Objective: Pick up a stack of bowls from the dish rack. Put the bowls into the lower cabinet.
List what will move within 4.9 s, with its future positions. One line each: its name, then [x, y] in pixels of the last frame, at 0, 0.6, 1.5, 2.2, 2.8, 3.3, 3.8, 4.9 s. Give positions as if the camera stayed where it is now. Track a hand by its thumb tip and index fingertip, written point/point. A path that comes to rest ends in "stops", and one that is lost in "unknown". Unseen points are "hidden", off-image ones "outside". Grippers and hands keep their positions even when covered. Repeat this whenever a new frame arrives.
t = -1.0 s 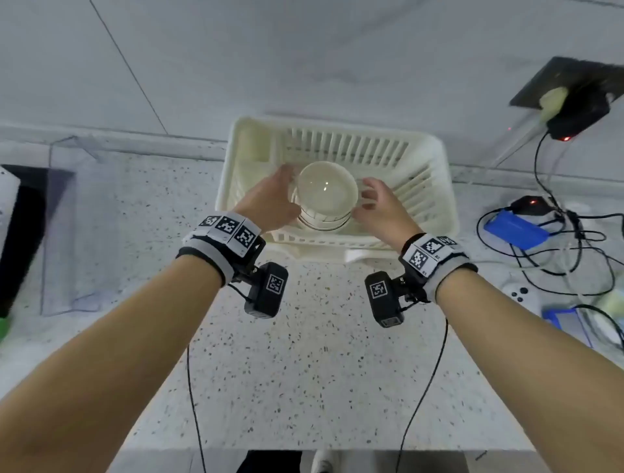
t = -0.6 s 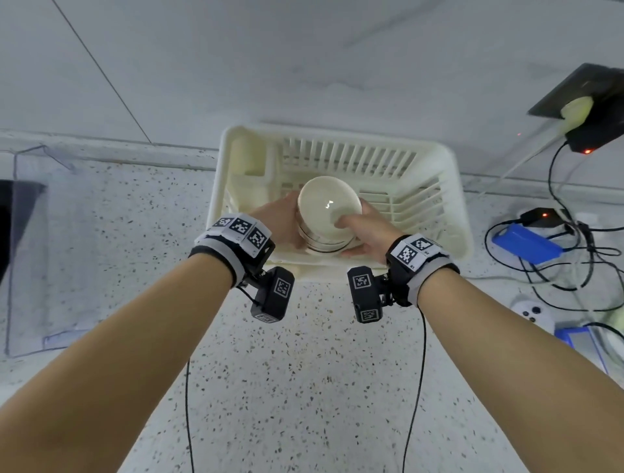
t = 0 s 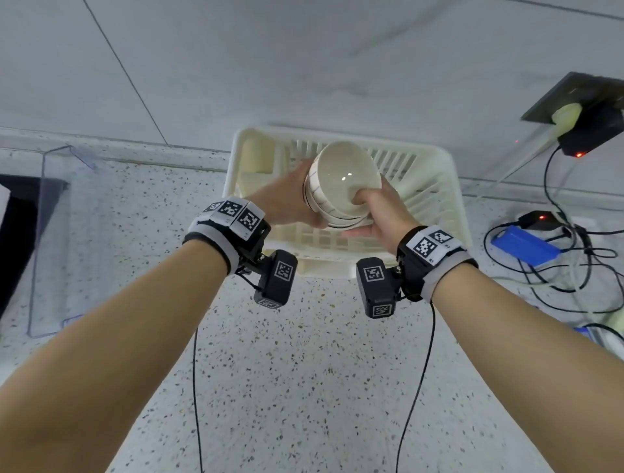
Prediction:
stack of white bowls: [342, 184] [436, 301] outside [340, 468] [333, 383] [335, 377] [337, 370] [336, 380]
left hand: [322, 227]/[325, 164] [416, 374]/[399, 266] outside outside/[318, 441] [326, 407]/[321, 374] [331, 395]/[325, 365] [334, 389]/[325, 355] [338, 392]/[338, 366]
right hand: [353, 202]/[356, 173] [464, 330]/[442, 280] outside outside/[352, 448] [344, 390]/[340, 376] [349, 374]/[343, 373] [359, 369]/[357, 355] [330, 389]/[350, 358]

